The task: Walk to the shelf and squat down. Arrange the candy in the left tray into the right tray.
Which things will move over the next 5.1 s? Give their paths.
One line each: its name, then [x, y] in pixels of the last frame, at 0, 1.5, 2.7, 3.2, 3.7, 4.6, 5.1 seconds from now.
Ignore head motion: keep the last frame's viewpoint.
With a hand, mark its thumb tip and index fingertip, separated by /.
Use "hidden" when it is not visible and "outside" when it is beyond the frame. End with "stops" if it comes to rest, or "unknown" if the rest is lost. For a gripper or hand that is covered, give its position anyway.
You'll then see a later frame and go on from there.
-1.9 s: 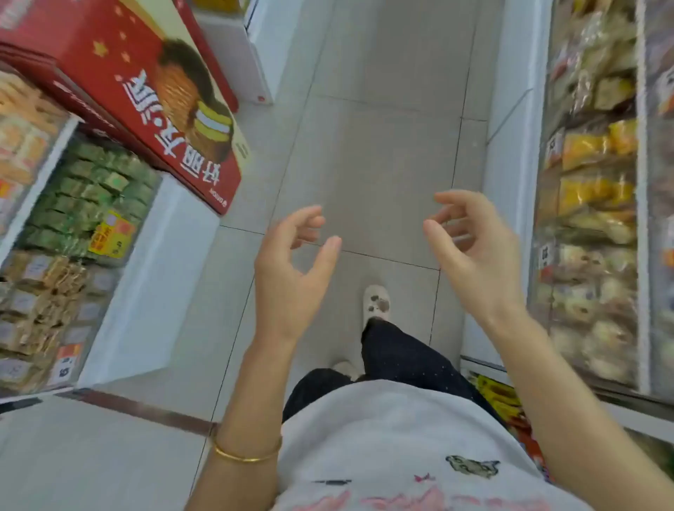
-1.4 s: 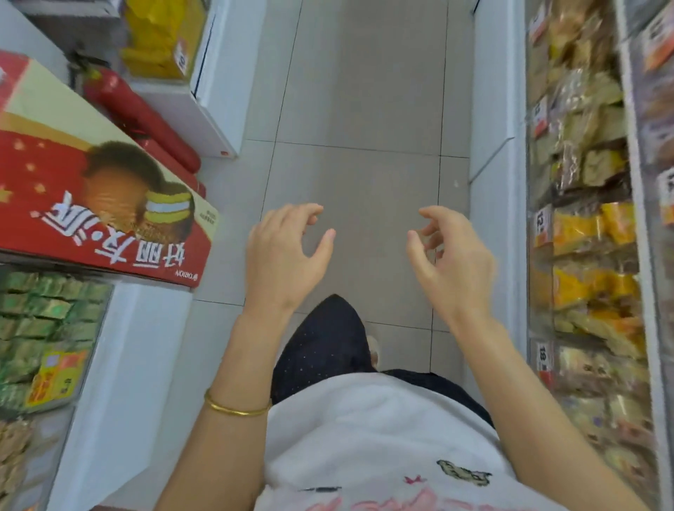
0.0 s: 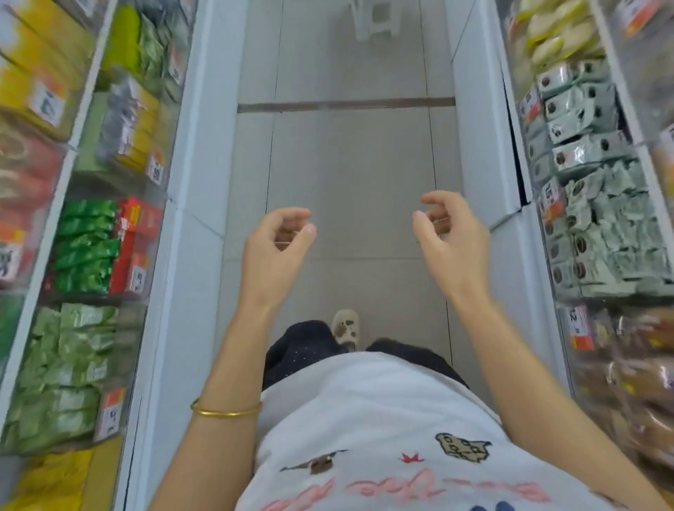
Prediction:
left hand: [311, 225]/[312, 211] outside outside outside outside outside outside
right hand: [419, 214]/[420, 201] outside outside outside outside outside outside

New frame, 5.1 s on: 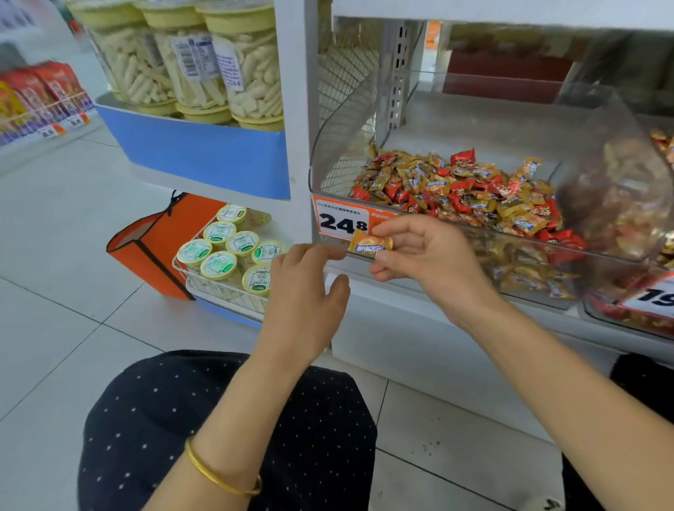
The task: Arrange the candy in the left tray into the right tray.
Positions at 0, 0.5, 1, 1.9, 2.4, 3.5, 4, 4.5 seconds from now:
gold-wrapped candy: [370, 244] [385, 213] hidden hidden hidden hidden hidden hidden
red-wrapped candy: hidden hidden hidden [540, 168] outside outside hidden hidden
left hand: [342, 271]/[348, 244] [353, 261]/[359, 228] [423, 197]/[416, 185] [488, 190]/[479, 176] [660, 224]/[640, 204] [628, 214]/[634, 189] [528, 169]/[544, 154] [453, 195]/[468, 185]
right hand: [378, 259]/[373, 235] [392, 228]/[388, 201] [500, 197]/[484, 186] [549, 167]/[542, 157] outside outside [655, 156]/[621, 152] [474, 228]/[463, 212]

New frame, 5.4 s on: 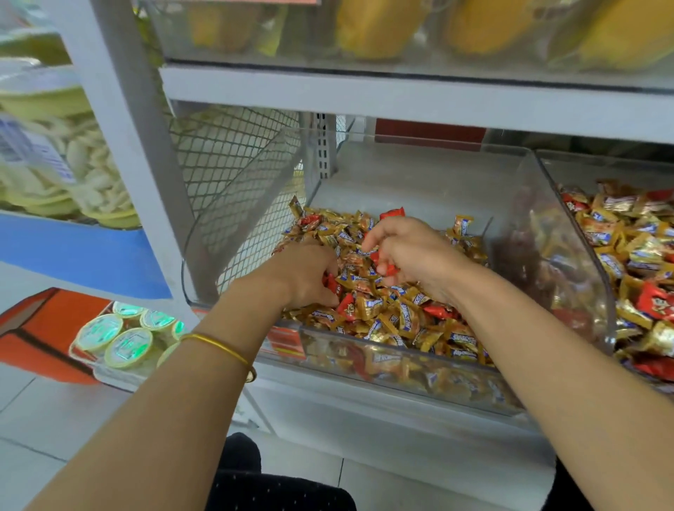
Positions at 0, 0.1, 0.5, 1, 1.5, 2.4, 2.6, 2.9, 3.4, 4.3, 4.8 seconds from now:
handful of red-wrapped candies: [331, 283] [332, 287] [315, 255] [278, 256] [327, 248] [468, 222] outside outside hidden hidden hidden
handful of red-wrapped candies: [383, 263] [379, 268] [363, 286] [369, 277] [414, 269] [548, 244] outside outside hidden hidden hidden
handful of red-wrapped candies: hidden hidden hidden hidden hidden hidden hidden hidden hidden [318, 210] [345, 267]
left hand: [337, 300]/[335, 271] [332, 300]/[332, 274] [319, 271]/[317, 251] [284, 252]/[287, 238] [277, 285]/[279, 278] [478, 202]/[483, 207] outside outside [469, 227]/[472, 212] [274, 251]/[278, 209] [282, 251]/[308, 219]
right hand: [385, 253]/[360, 250] [356, 274]/[343, 274] [341, 288]/[355, 281] [340, 271]/[332, 268] [305, 270]/[296, 253] [527, 193]/[507, 213] outside outside [615, 246]/[558, 238] [318, 224]/[312, 210] [343, 280]/[322, 286]

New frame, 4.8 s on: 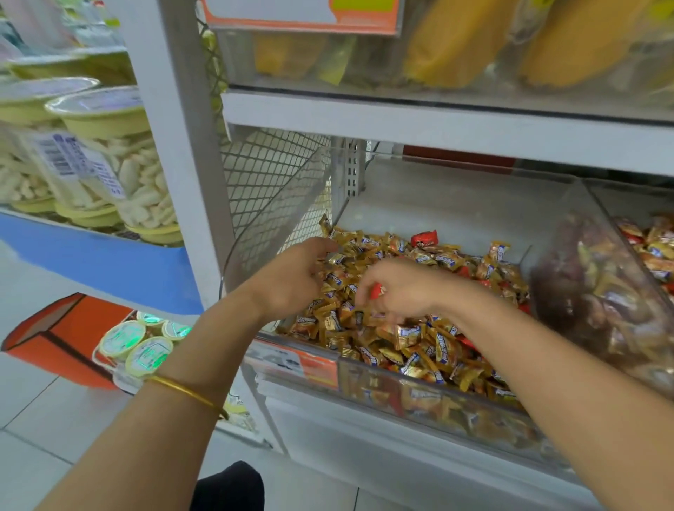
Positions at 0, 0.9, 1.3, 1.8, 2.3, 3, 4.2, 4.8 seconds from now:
handful of red-wrapped candies: [377, 291] [412, 279] [422, 256] [438, 264] [462, 251] [393, 244] [517, 246] [510, 301]
handful of red-wrapped candies: hidden hidden [379, 278] [363, 296] [368, 253] [351, 241] [434, 283] [433, 309]
left hand: [314, 272]/[342, 240] [392, 315]/[396, 290] [371, 277]/[395, 264] [351, 301]/[369, 288] [370, 248]/[367, 245] [348, 234]/[363, 235] [447, 277]/[453, 277] [446, 322]/[439, 312]
right hand: [375, 304]/[352, 310] [407, 299]/[391, 275] [406, 267]/[404, 256] [425, 255]/[422, 247] [462, 230]/[455, 231] [382, 250]/[384, 246] [493, 244]/[494, 223] [526, 307]/[508, 308]

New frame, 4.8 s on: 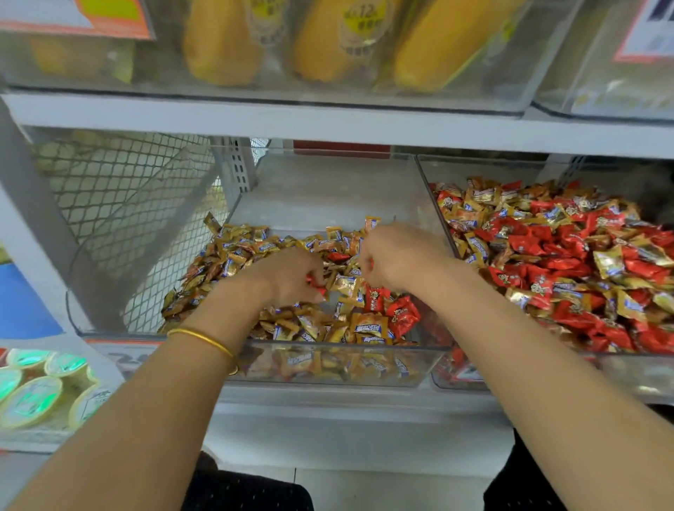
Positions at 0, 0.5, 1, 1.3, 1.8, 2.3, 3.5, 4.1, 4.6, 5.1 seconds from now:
handful of red-wrapped candies: [370, 263] [358, 265] [347, 268] [366, 293] [357, 306] [345, 283] [607, 213] hidden hidden hidden
handful of red-wrapped candies: [315, 283] [304, 300] [253, 312] [264, 298] [260, 320] [277, 308] [547, 210] hidden hidden hidden
left hand: [326, 292]/[321, 285] [318, 309]/[343, 315] [260, 324]/[284, 335] [272, 311]/[295, 318] [275, 352]/[295, 337] [281, 319]/[282, 312] [561, 233]/[563, 188] [336, 239]/[352, 227] [295, 270]/[312, 269] [259, 272]/[271, 260]
right hand: [381, 266]/[370, 270] [369, 299]/[358, 292] [327, 275]/[310, 261] [362, 281]/[361, 282] [361, 321]/[347, 295] [327, 286]/[323, 276] [589, 227]/[568, 198] [390, 229]/[355, 194] [354, 275]/[356, 253] [355, 253]/[340, 231]

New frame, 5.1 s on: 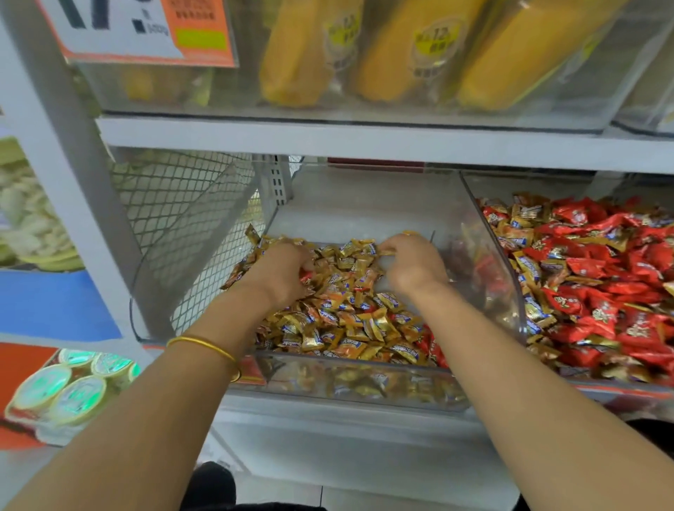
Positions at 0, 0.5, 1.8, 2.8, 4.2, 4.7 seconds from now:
handful of red-wrapped candies: [305, 273] [313, 256] [333, 295] [341, 309] [626, 250] [581, 225]
handful of red-wrapped candies: hidden [358, 287] [378, 323] [375, 322] outside outside
left hand: [300, 284]/[311, 273] [314, 263]/[327, 247] [340, 310]/[339, 289] [352, 321]/[358, 300] [631, 270]/[638, 238] [548, 226]/[589, 195]
right hand: [394, 268]/[379, 246] [360, 285]/[358, 281] [377, 332]/[361, 306] [361, 329]/[353, 307] outside outside

